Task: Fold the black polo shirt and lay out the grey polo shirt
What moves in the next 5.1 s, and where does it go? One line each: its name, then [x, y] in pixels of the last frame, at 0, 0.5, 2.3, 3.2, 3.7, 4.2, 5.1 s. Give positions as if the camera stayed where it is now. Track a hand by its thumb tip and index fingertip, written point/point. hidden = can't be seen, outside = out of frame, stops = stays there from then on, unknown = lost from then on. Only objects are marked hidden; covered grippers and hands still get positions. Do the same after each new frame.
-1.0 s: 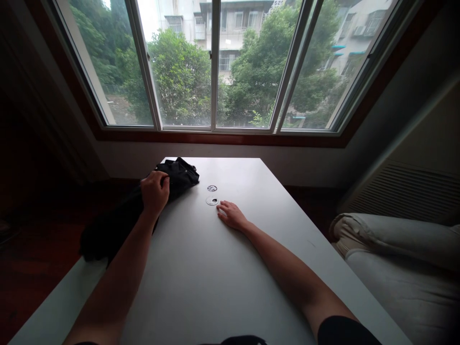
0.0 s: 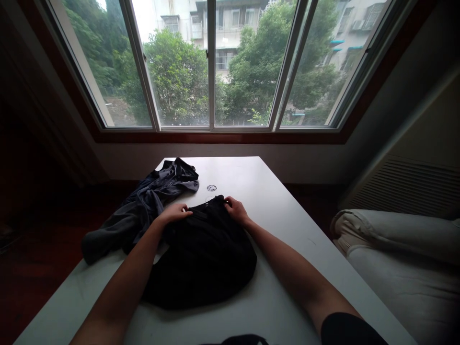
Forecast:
black polo shirt: [203, 254] [205, 251] [209, 242] [210, 243] [203, 242] [204, 242] [251, 107]
left hand: [193, 213]/[188, 213] [195, 218]/[193, 216] [180, 182]/[175, 176] [188, 204]/[190, 201] [191, 193]/[188, 193] [187, 210]/[191, 208] outside
right hand: [225, 204]/[223, 202] [244, 194]/[241, 193] [253, 189]/[253, 192] [256, 192]/[262, 197] [275, 193]/[274, 192] [238, 203]/[239, 199] unknown

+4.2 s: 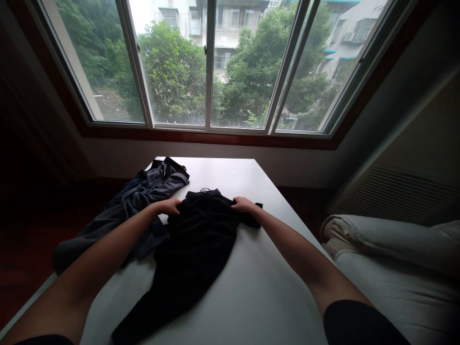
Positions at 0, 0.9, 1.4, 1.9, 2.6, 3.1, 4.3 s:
black polo shirt: [194, 251] [253, 110] [236, 194] [224, 259] [224, 263] [223, 248] [222, 233]

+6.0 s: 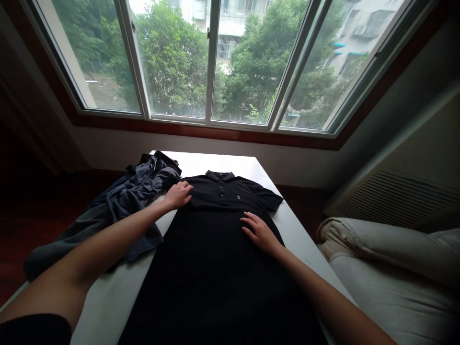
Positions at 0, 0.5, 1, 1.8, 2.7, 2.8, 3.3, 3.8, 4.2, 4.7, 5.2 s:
black polo shirt: [217, 247] [225, 260] [228, 271] [228, 271] [227, 262] [228, 260] [232, 269] [226, 266] [224, 260] stops
left hand: [191, 198]/[192, 193] outside/[161, 344] outside outside outside outside outside [226, 270]/[235, 260] [216, 264]/[224, 243] [223, 258]/[226, 234] [194, 206]/[193, 198]
right hand: [245, 228]/[241, 219] outside/[296, 339] outside outside [279, 202]/[285, 200] [278, 203]/[282, 202] [260, 183]/[261, 182] [243, 188]/[242, 188] [235, 195]/[238, 190] [238, 193]/[243, 187] [244, 191]/[245, 187]

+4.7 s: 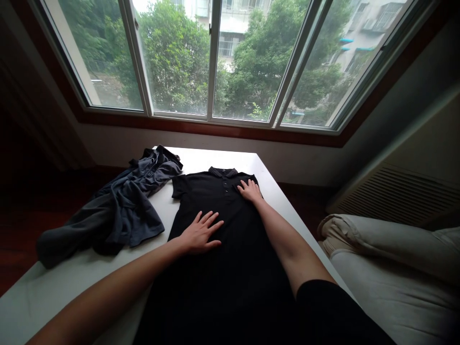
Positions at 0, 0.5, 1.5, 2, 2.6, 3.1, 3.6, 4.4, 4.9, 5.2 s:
black polo shirt: [219, 245] [219, 245] [224, 243] [225, 243] [227, 243] [227, 244] [227, 245] [224, 242] [226, 243] [227, 237]
left hand: [221, 245]/[225, 223] [194, 197]/[193, 190] [184, 177]/[179, 176] unknown

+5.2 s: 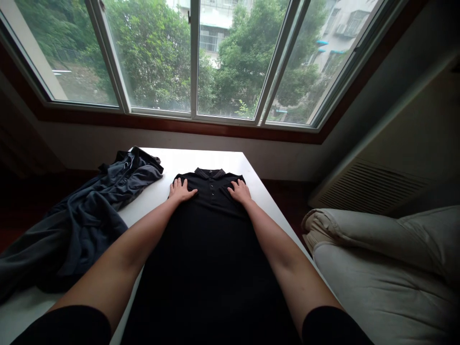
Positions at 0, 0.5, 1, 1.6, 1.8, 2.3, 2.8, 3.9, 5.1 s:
left hand: [197, 189]/[185, 180] [193, 180]/[183, 174] [195, 192]/[190, 183] [223, 251]/[230, 233] [243, 340]/[259, 302] outside outside/[278, 337] [313, 329]/[319, 326] outside/[270, 338]
right hand: [228, 187]/[233, 181] [231, 182]/[235, 177] [233, 189]/[234, 182] [264, 196]/[264, 191] [264, 197]/[264, 192] [252, 204]/[250, 197] [260, 199]/[258, 200] [258, 200]/[254, 205] [237, 179]/[236, 176]

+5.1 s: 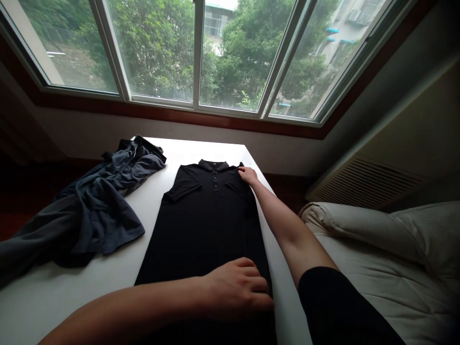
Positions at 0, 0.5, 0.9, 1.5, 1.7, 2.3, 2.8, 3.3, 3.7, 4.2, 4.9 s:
black polo shirt: [208, 238] [203, 239] [202, 238] [204, 237] [204, 234] [204, 234] [204, 234] [202, 230] [205, 231] [215, 228] [219, 232]
left hand: [266, 314]/[269, 308] outside outside [254, 341]/[268, 298] [257, 328]/[269, 289] [158, 255]/[165, 230] [149, 271]/[164, 247] [147, 300]/[166, 261] [156, 300]/[168, 291] [192, 321]/[204, 314] [212, 313]/[221, 288]
right hand: [240, 172]/[238, 169] [218, 168]/[221, 165] [219, 175]/[217, 171] [216, 186]/[218, 180] [217, 183]/[219, 177] [212, 176]/[214, 171] [167, 171]/[172, 165] [181, 168]/[179, 166] [181, 172]/[184, 171] [198, 162]/[193, 158] [212, 167]/[209, 166]

